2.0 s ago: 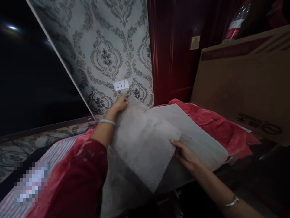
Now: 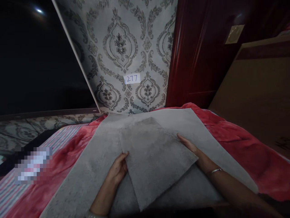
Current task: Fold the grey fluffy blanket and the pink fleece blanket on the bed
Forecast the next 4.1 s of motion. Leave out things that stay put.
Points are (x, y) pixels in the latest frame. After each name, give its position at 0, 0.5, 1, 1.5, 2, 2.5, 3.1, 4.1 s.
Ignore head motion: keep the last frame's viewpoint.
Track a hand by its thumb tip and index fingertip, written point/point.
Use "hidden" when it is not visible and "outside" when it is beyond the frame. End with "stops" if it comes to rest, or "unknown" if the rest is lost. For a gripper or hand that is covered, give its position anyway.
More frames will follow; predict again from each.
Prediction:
left hand: (130, 154)/(130, 150) (126, 147)/(125, 141) unknown
right hand: (174, 136)/(167, 139) (187, 159)/(173, 147) unknown

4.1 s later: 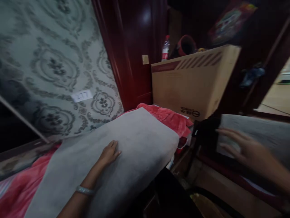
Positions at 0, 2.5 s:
large grey fluffy blanket: (120, 160) (120, 151)
left hand: (118, 152)/(117, 143) (59, 150)/(53, 154)
right hand: (221, 144)/(216, 132) (141, 111)/(143, 111)

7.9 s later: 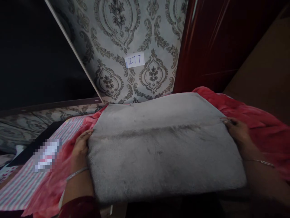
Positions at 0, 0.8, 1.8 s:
large grey fluffy blanket: (161, 145) (151, 147) (160, 148)
left hand: (92, 132)/(91, 131) (85, 132)/(86, 134) (115, 135)/(115, 136)

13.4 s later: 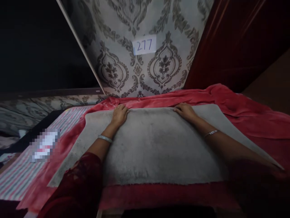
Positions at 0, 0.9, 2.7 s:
large grey fluffy blanket: (156, 144) (160, 142) (141, 135)
right hand: (174, 109)/(173, 109) (173, 112)/(170, 108) (242, 137)/(240, 138)

